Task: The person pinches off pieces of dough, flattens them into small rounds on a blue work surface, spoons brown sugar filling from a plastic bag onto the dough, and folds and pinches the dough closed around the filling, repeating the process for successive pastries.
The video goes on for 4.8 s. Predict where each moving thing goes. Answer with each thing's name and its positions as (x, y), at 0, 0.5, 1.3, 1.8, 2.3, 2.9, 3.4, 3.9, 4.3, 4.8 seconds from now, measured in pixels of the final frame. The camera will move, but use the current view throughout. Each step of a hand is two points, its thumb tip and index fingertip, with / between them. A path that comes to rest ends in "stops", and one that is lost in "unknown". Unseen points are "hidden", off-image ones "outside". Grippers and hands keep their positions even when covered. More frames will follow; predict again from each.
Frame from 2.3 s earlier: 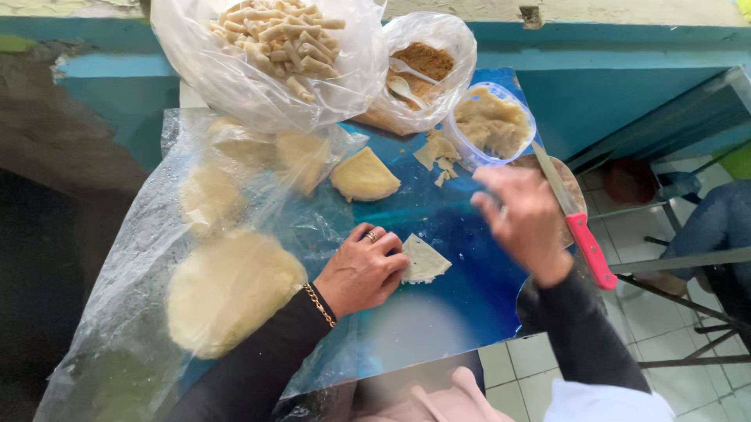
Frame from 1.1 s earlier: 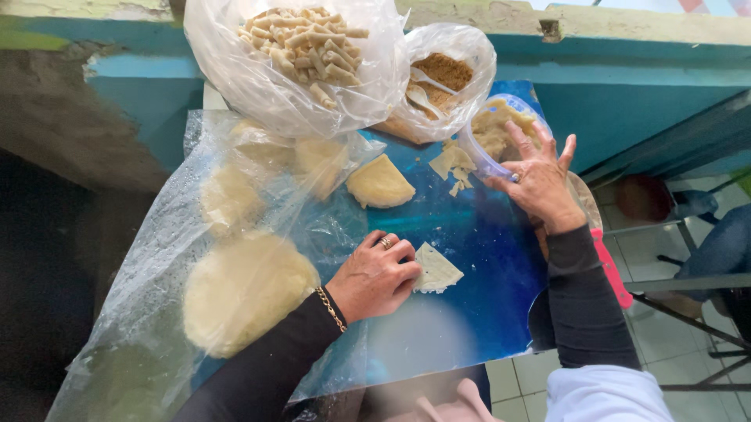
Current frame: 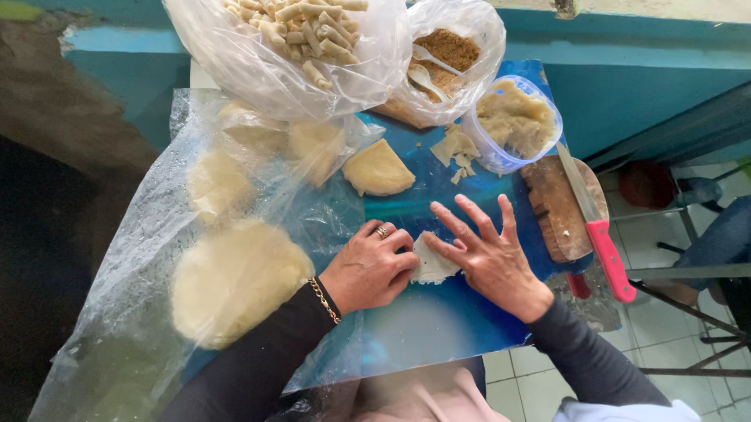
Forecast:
small white plastic spoon: (425, 80) (425, 80) (425, 80) (425, 80) (441, 70) (460, 59) (434, 71) (459, 199) (442, 251) (443, 250)
left hand: (408, 274)/(408, 268) (405, 275)/(407, 268) (406, 272)/(407, 266) (408, 271)/(407, 266) (407, 270)/(404, 266) (403, 269)/(403, 264) (402, 270)/(405, 265) (409, 272)/(409, 267) (413, 275)/(433, 253) (408, 282)/(426, 260)
right hand: (457, 245)/(423, 233) (475, 240)/(445, 241) (428, 82)/(445, 72) (458, 25)/(463, 20) (429, 32)/(424, 33) (468, 59)/(470, 57) (439, 63)/(441, 62) (470, 194)/(469, 188) (452, 246)/(451, 238) (453, 247)/(452, 237)

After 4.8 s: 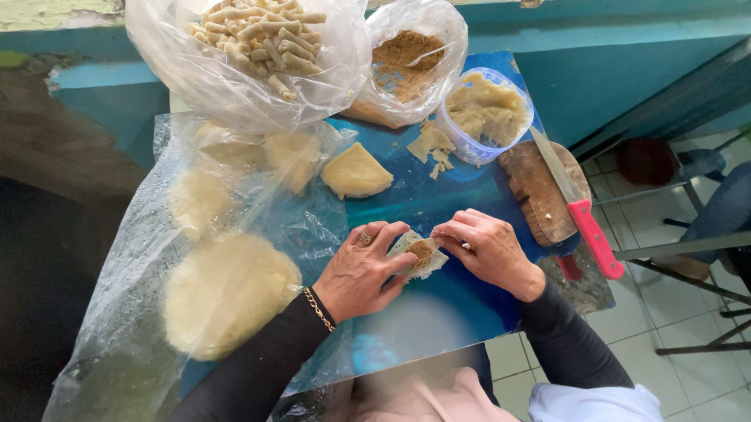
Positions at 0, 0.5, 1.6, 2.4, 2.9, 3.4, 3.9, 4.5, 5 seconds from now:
thin triangular pastry wrapper: (418, 254) (418, 254) (415, 257) (409, 253) (407, 248) (405, 245) (402, 244) (405, 238) (397, 216)
small white plastic spoon: (428, 246) (437, 238) (405, 78) stops
left hand: (399, 282)/(414, 259) (390, 255)/(390, 245) (401, 264)/(391, 261) (401, 273)/(399, 268) (401, 257)/(397, 256) (401, 267)/(399, 258) (406, 254)/(397, 242) (401, 243)/(395, 239) (386, 220)/(391, 216)
right hand: (440, 243)/(438, 234) (450, 231)/(448, 225) (440, 262)/(447, 253) (417, 283)/(418, 260) (413, 260)/(415, 251) (414, 253)/(415, 247) (412, 254)/(415, 248) (421, 246)/(416, 235) (418, 224)/(408, 209)

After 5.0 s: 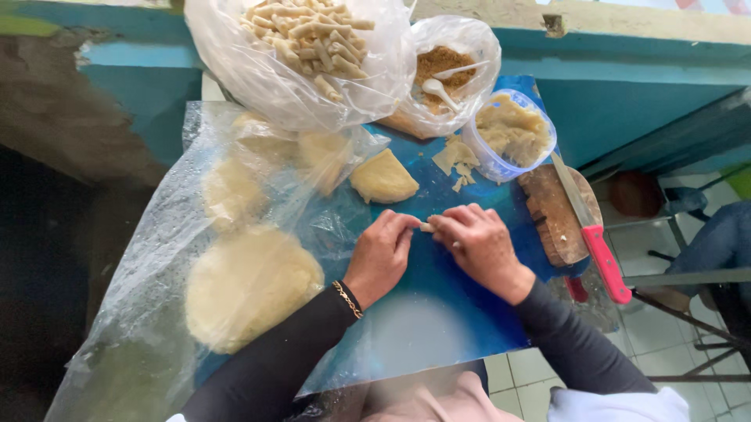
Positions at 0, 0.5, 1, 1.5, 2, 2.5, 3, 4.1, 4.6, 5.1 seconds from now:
thin triangular pastry wrapper: (426, 226) (334, 34) hidden hidden hidden hidden hidden hidden hidden hidden
thin triangular pastry wrapper: hidden hidden (379, 174) (386, 171) (457, 168) (437, 257) stops
left hand: (410, 229)/(415, 226) (411, 237)/(418, 234) (410, 239)/(418, 236) (393, 227)/(408, 193) (386, 222)/(387, 187) (419, 274)/(413, 271) (413, 265)/(411, 259) (413, 260)/(417, 257) (422, 243)/(413, 241) (420, 249)/(414, 243)
right hand: (440, 235)/(431, 219) (395, 7)/outside (398, 190)/(393, 179) (406, 167)/(405, 161) (471, 168)/(463, 164) (458, 290)/(440, 264) (491, 177)/(506, 145) (465, 251)/(450, 236) (467, 249)/(440, 243) (462, 236)/(435, 228)

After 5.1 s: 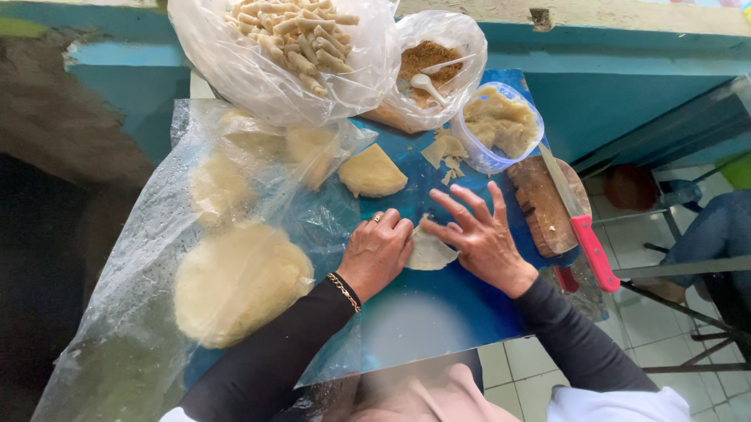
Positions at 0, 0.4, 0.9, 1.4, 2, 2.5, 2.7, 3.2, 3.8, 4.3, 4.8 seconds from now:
small white plastic spoon: (426, 87) (426, 87) (426, 87) (426, 87) (426, 87) (426, 87) (426, 87) (426, 87) (426, 81) (438, 83) (451, 84)
left hand: (409, 243)/(402, 237) (411, 230)/(403, 229) (382, 214)/(378, 214) (426, 162)/(438, 151) (398, 276)/(403, 269) (407, 293)/(404, 281) (408, 291)/(403, 281) (409, 288)/(405, 279) (408, 288)/(403, 280) (411, 288)/(406, 278) (410, 282)/(408, 276)
right hand: (450, 230)/(423, 222) (428, 248)/(427, 237) (427, 247)/(427, 236) (424, 244)/(424, 233) (447, 241)/(425, 230) (462, 228)/(436, 224) (494, 184)/(483, 170) (522, 182)/(512, 157) (430, 89)/(438, 85) (435, 78)/(428, 82) (470, 78)/(463, 76)

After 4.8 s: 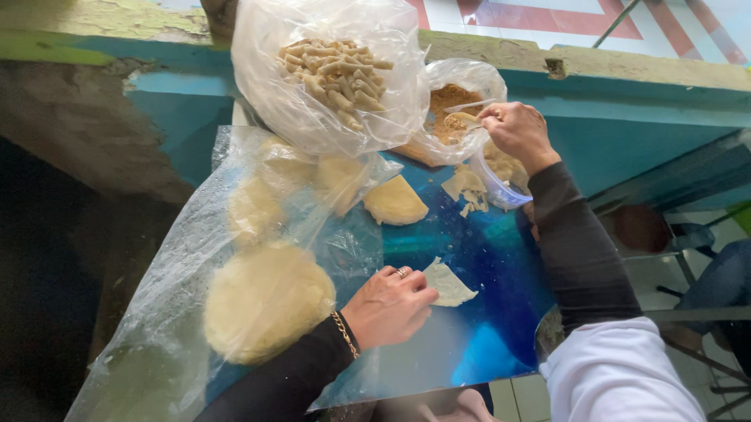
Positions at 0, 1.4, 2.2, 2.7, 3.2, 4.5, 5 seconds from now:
small white plastic spoon: (468, 123) (456, 278) (455, 126) (445, 134) stops
left hand: (423, 310)/(422, 304) (423, 321)/(442, 293) (410, 280)/(405, 278) (413, 289)/(408, 287) (425, 294)/(424, 289) (424, 302)/(425, 290) (429, 287)/(424, 278)
right hand: (486, 119)/(479, 116) (472, 282)/(466, 272) (464, 107)/(468, 108) (472, 302)/(480, 293) (448, 302)/(453, 290) (439, 291)/(440, 285) (439, 292)/(444, 285)

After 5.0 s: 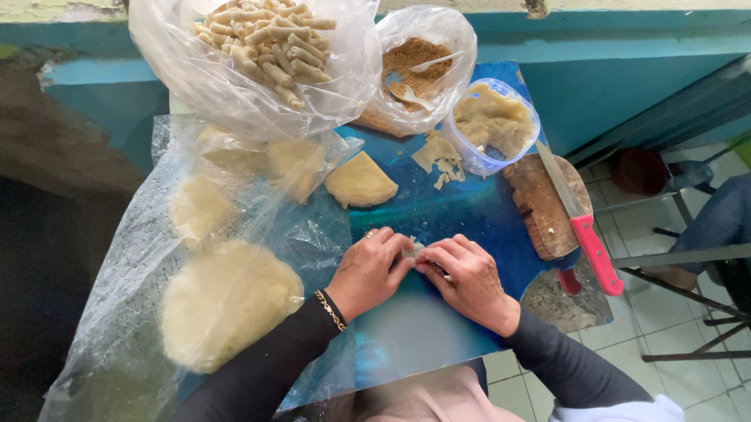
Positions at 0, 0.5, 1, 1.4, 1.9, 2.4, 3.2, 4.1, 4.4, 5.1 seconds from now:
thin triangular pastry wrapper: (413, 252) (417, 252) (419, 251) (415, 241) (423, 202) hidden hidden hidden hidden hidden
thin triangular pastry wrapper: hidden hidden hidden hidden hidden hidden (364, 173) (419, 258) (432, 264) (432, 264)
left hand: (409, 262)/(404, 253) (412, 262)/(406, 260) (409, 254)/(400, 254) (410, 254)/(408, 244) (398, 223)/(404, 214) (400, 226)/(409, 219) (390, 233)/(398, 225) (400, 244)/(407, 230) (410, 283)/(403, 278) (412, 289)/(402, 283)
right hand: (419, 267)/(423, 260) (423, 268)/(431, 257) (427, 259)/(434, 244) (427, 250)/(421, 234) (428, 207)/(424, 190) (367, 51)/(366, 34) (379, 179)/(375, 172) (446, 287)/(429, 268) (461, 250)/(456, 234) (489, 211)/(462, 196)

